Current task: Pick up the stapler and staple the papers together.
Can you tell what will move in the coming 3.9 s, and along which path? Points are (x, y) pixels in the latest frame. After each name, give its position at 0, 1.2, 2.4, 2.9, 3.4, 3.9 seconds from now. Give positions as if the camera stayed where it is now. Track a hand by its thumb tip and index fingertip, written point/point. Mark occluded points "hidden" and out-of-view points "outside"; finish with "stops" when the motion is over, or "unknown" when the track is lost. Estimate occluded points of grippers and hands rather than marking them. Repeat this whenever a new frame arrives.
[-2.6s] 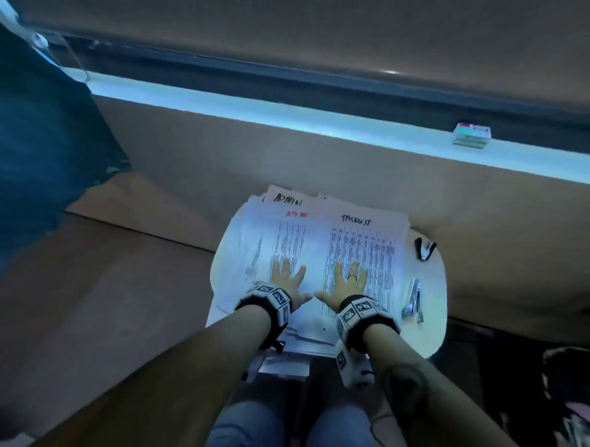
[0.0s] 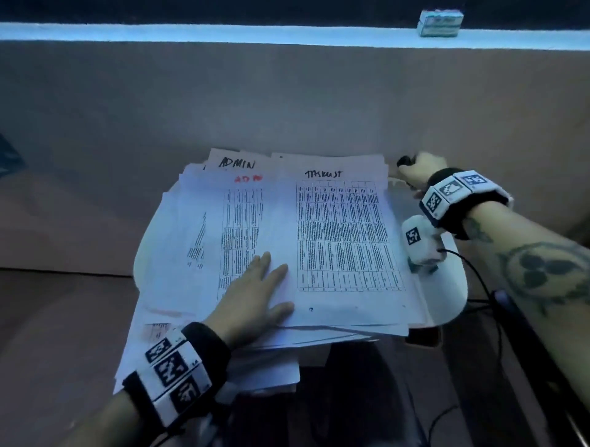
black staple remover: (406, 162) (339, 250) (459, 36) outside (426, 45) (367, 136)
paper stack headed TASKLIST: (343, 240) (328, 234) (331, 131) (310, 104) (303, 143) (331, 175)
left hand: (294, 301)/(286, 258) (299, 189)/(282, 184) outside outside (209, 76)/(218, 66) (341, 219)/(324, 140)
right hand: (402, 168)/(406, 178) (332, 252)/(327, 242) (406, 66)/(430, 43) outside (379, 96)/(387, 68) (354, 160)/(340, 142)

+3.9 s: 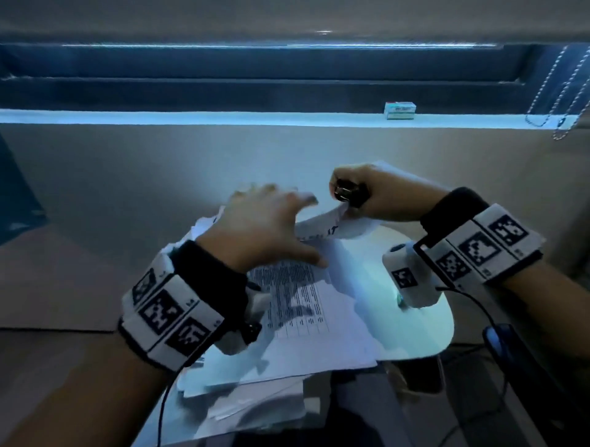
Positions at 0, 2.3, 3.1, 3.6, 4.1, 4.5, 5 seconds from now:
black staple remover: (350, 193) hidden hidden (330, 285) (331, 285) (329, 280) (339, 273)
paper stack headed TASKLIST: (324, 224) hidden (322, 260) (324, 261) (321, 261) (319, 260) (316, 267)

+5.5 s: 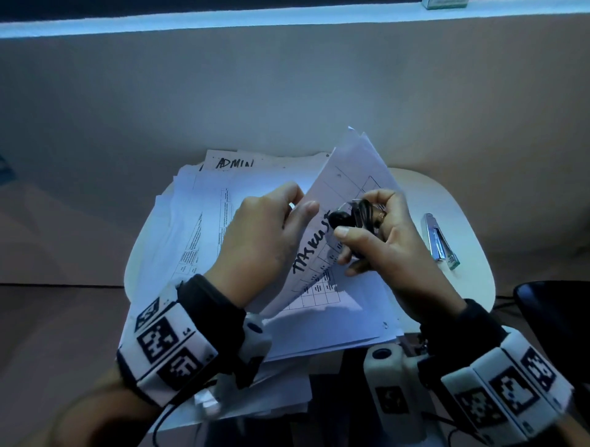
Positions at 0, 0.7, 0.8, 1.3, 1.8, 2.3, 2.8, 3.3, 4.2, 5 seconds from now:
black staple remover: (353, 219) (327, 250) (323, 258) (326, 266) (326, 265) (328, 263) (333, 263) (325, 263) (334, 260) (343, 261)
paper stack headed TASKLIST: (323, 226) (322, 220) (320, 222) (331, 228) (339, 225) (335, 226) (335, 223) (336, 221) (339, 220) (334, 223)
left hand: (319, 197)/(301, 215) (308, 229)/(302, 235) (306, 224)/(303, 235) (306, 221)/(307, 242) (306, 221)/(304, 249) (308, 223)/(313, 248) unknown
right hand: (333, 230)/(351, 200) (296, 262)/(330, 232) (291, 272)/(321, 245) (288, 263)/(323, 254) (285, 258)/(324, 254) (291, 258)/(323, 252) (301, 256)/(324, 254) (293, 254)/(319, 255) (304, 251)/(323, 252) (325, 252)/(326, 259)

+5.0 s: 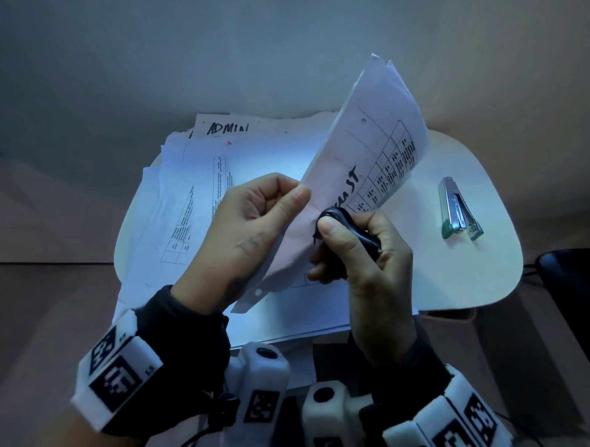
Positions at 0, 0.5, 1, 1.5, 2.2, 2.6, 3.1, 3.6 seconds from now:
black staple remover: (348, 234) (354, 222) (379, 228) (475, 110) outside outside outside outside
paper stack headed TASKLIST: (337, 189) (331, 188) (318, 180) (306, 113) outside outside outside outside
left hand: (310, 190)/(312, 208) (294, 184)/(298, 199) (314, 172)/(308, 157) (274, 103)/(221, 73) outside outside outside outside
right hand: (327, 224)/(329, 233) (353, 216)/(344, 225) (361, 265)/(383, 209) (435, 105)/(430, 91) (444, 1)/outside outside outside outside

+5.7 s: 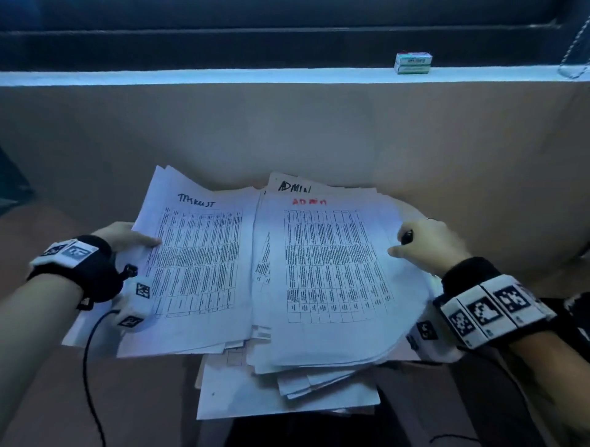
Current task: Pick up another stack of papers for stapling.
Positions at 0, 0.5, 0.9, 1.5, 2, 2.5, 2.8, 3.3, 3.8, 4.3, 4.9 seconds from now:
black staple remover: (407, 237) (452, 232) (349, 252) (353, 262) (392, 104) (456, 50) (441, 188) (439, 222) (430, 183) (408, 192) (366, 286)
paper stack headed TASKLIST: (195, 263) (205, 267) (199, 249) stops
paper stack headed ADMIN in red: (334, 272) (333, 274) (333, 274) (333, 262) (338, 207) (326, 126) (345, 222) (348, 244) (317, 211) (333, 276) (349, 284)
left hand: (166, 242)/(148, 242) (180, 252)/(144, 214) (293, 238)/(272, 240) (299, 224)/(290, 219) (287, 161)/(288, 160) (276, 108)/(270, 88) (291, 219)/(303, 214) (264, 238)/(253, 244) (276, 97)/(250, 19) (335, 248)/(335, 248) (335, 264)/(344, 272)
right hand: (389, 247)/(400, 244) (418, 247)/(433, 242) (328, 273)/(340, 270) (333, 283)/(341, 273) (380, 122)/(379, 112) (434, 42)/(425, 57) (417, 201)/(411, 196) (439, 224)/(425, 229) (409, 214)/(429, 211) (366, 189)/(382, 166) (338, 291)/(372, 269)

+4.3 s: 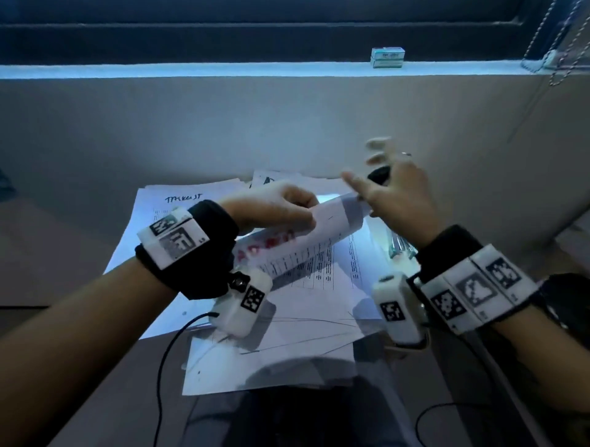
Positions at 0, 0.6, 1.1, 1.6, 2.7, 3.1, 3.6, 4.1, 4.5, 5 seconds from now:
black staple remover: (379, 176) (342, 266) (341, 271) (335, 270) (331, 267) (337, 265) (344, 265) (347, 265) (328, 267) (337, 270)
paper stack headed ADMIN in red: (295, 238) (315, 252) (326, 256) (325, 254) (320, 250) (316, 247) (316, 250) (320, 248) (315, 237) (309, 236)
left hand: (313, 230)/(312, 229) (313, 246)/(322, 253) (327, 248)/(330, 261) (327, 248)/(330, 262) (321, 244)/(324, 259) (320, 246)/(323, 261) (327, 244)/(330, 259) (323, 239)/(326, 253) (324, 220)/(317, 234) (300, 234)/(305, 237)
right hand: (339, 173)/(355, 152) (315, 270)/(348, 250) (313, 265)/(348, 259) (307, 258)/(343, 258) (303, 256)/(339, 252) (314, 257)/(339, 255) (323, 254)/(344, 259) (330, 253)/(344, 258) (306, 258)/(323, 262) (316, 261)/(332, 266)

